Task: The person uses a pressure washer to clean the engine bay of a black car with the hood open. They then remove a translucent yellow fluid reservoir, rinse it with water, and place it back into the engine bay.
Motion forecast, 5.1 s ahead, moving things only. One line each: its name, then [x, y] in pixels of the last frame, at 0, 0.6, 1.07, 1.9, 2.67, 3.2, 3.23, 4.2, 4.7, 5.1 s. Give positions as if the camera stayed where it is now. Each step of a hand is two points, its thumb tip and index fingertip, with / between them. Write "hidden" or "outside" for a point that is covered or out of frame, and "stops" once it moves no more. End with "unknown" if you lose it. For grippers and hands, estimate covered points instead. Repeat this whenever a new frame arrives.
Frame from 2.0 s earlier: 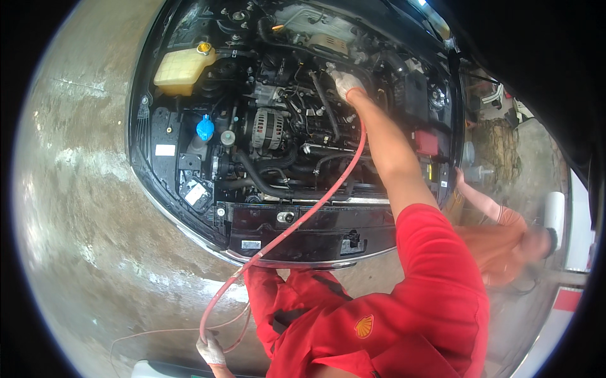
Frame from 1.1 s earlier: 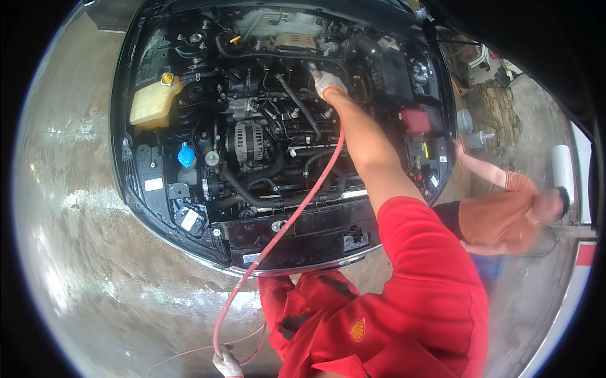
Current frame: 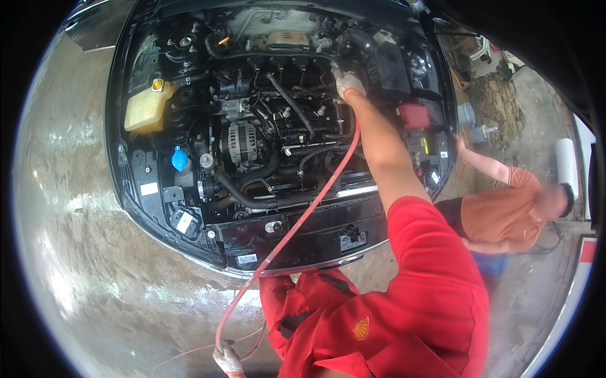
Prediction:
metal spray gun: [336, 70] [343, 71] [344, 79] [345, 91] [312, 72] [282, 66] [282, 65] [337, 76] [335, 77] [278, 80]
long red hose: [295, 228] [300, 229] [303, 234] [301, 245] [310, 264] [288, 257] [288, 259] [304, 249] [296, 253] [270, 273]
left hand: [222, 340]/[231, 343] [223, 339]/[232, 343] [223, 338]/[234, 341] [224, 339]/[237, 341] [231, 344]/[241, 346] [228, 345]/[241, 349] [228, 345]/[240, 349] [224, 341]/[236, 343] [220, 344]/[232, 347] [192, 353]/[196, 351]
right hand: [335, 67]/[340, 75] [340, 70]/[344, 77] [342, 76]/[346, 84] [341, 88]/[345, 95] [311, 73]/[310, 85] [280, 66]/[284, 72] [278, 65]/[283, 71] [336, 75]/[336, 82] [333, 72]/[332, 84] [277, 77]/[278, 93]

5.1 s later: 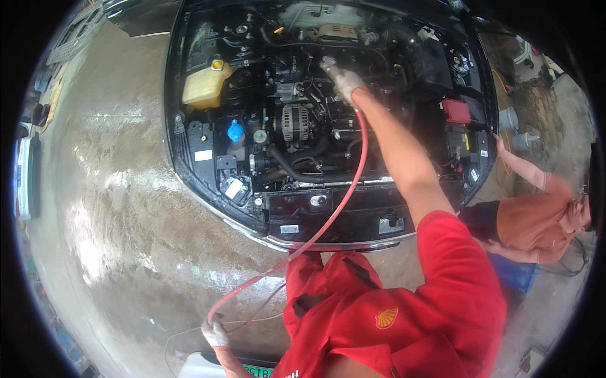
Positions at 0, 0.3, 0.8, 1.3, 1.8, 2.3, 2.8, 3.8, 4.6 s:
metal spray gun: [330, 67] [279, 102] [361, 187] [426, 269] [273, 268] [181, 189] [172, 155] [174, 227] [171, 103]
long red hose: [310, 243] [289, 265] [303, 295] [346, 317] [206, 307] [200, 283] [169, 242] [132, 247] [136, 227]
left hand: [214, 318]/[219, 316] [167, 319]/[163, 313] [158, 271]/[151, 262] [252, 258]/[249, 251] [184, 262]/[185, 253] [137, 227]/[139, 220] [127, 186]/[132, 178] [114, 116]/[120, 114] [165, 76]/[173, 71]
right hand: [329, 64]/[330, 79] [279, 101]/[284, 119] [356, 206]/[348, 195] [418, 288]/[409, 265] [255, 281]/[277, 266] [171, 206]/[191, 193] [161, 168]/[180, 168] [159, 223]/[177, 235] [159, 108]/[176, 115]

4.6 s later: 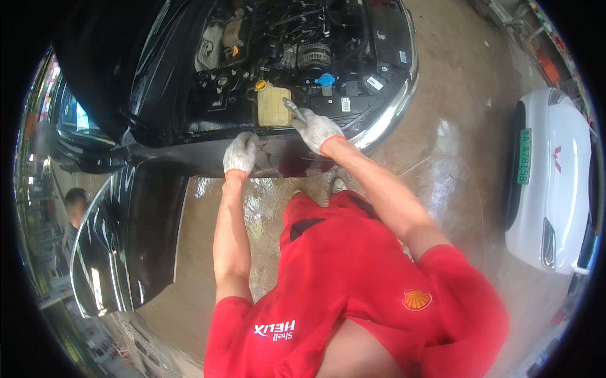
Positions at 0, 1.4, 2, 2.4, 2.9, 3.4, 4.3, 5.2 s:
metal spray gun: [294, 111] [338, 143] [345, 137] [342, 148] [331, 113] [311, 114] [270, 87] [264, 88]
long red hose: [417, 165] [381, 172] [390, 170] [372, 177] [348, 187] [367, 150] [396, 137] [341, 143]
yellow-topped reservoir cap: [260, 85] hidden hidden hidden hidden [217, 110] hidden [219, 113]
left hand: [255, 136]/[250, 135] [267, 77]/[256, 80] [262, 92]/[267, 85] [267, 90]/[267, 90] [231, 98]/[228, 91] [221, 117]/[217, 105] [252, 104]/[244, 85] [264, 97]/[279, 75]
right hand: [298, 120]/[306, 112] [331, 150]/[335, 149] [338, 144]/[344, 140] [336, 146]/[343, 136] [323, 127]/[331, 117] [303, 122]/[314, 121] [269, 91]/[278, 93] [267, 100]/[269, 99]

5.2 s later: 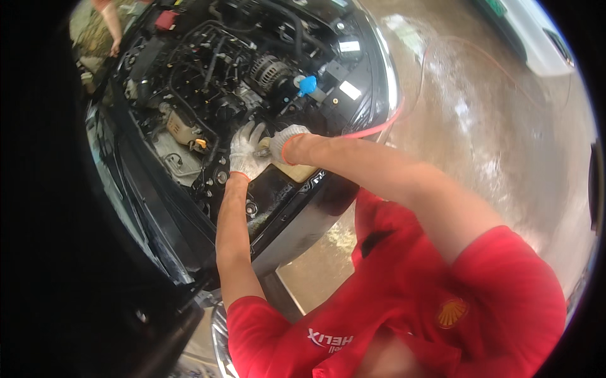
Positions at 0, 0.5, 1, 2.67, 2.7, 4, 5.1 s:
long red hose: [379, 129] [379, 152] [371, 164] [373, 167] [373, 167] [374, 162] [374, 158]
left hand: [270, 154]/[263, 124] [278, 151]/[290, 132] [279, 158]/[293, 146] stops
right hand: [279, 157]/[279, 152] [288, 164]/[286, 157] [283, 167]/[284, 162] [285, 172]/[287, 168] [285, 172]/[287, 168] [284, 173]/[286, 169] [284, 168]/[287, 164]

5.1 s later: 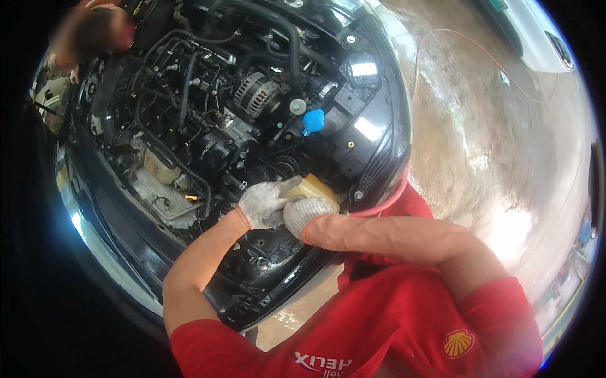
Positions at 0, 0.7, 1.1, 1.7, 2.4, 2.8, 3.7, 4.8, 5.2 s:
long red hose: [390, 201] [392, 199] [393, 199] [391, 199] [392, 198] [390, 201] [383, 205] [408, 112] [402, 112]
left hand: [286, 211]/[303, 199] [294, 207]/[304, 193] [289, 207]/[302, 196] [285, 212]/[301, 199] [284, 216]/[298, 200] [286, 209]/[299, 195] [282, 209]/[298, 197] [275, 240]/[265, 233] [266, 227]/[253, 220]
right hand: [294, 220]/[295, 211] [295, 219]/[296, 213] [295, 218]/[296, 213] [295, 219]/[297, 213] [296, 219]/[297, 213] [295, 220]/[294, 214] [289, 228]/[283, 218] [293, 206]/[310, 191] [296, 207]/[308, 191]

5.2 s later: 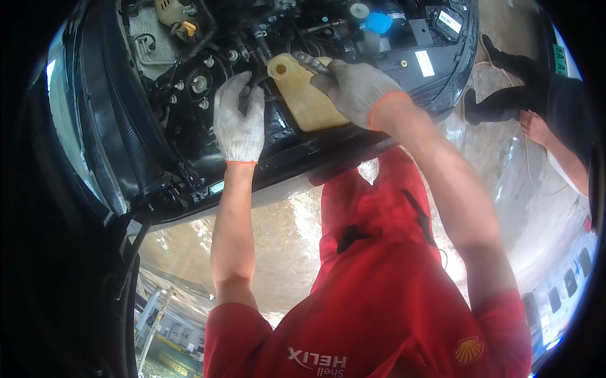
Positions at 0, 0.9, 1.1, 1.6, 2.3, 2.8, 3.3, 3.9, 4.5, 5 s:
metal spray gun: [312, 63] [300, 56] [293, 44] [267, 52] [270, 52] [270, 52] [270, 53] [279, 43] [399, 64] [417, 77]
long red hose: [488, 63] [495, 67] [499, 68] [504, 63] [498, 61] [498, 64] [500, 65] [504, 61] [509, 72] [506, 73]
left hand: [259, 92]/[247, 76] [254, 48]/[246, 47] [262, 37]/[252, 42] [259, 43]/[255, 45] [261, 37]/[250, 42] [259, 35]/[251, 40] [250, 19]/[251, 24] [252, 22]/[251, 30] [213, 155]/[203, 151] [236, 146]/[213, 132]
right hand: [316, 80]/[333, 78] [306, 72]/[321, 70] [297, 68]/[314, 63] [275, 71]/[286, 66] [271, 70]/[289, 66] [272, 71]/[290, 65] [272, 74]/[288, 66] [284, 63]/[301, 59] [406, 74]/[412, 68] [418, 88]/[423, 80]

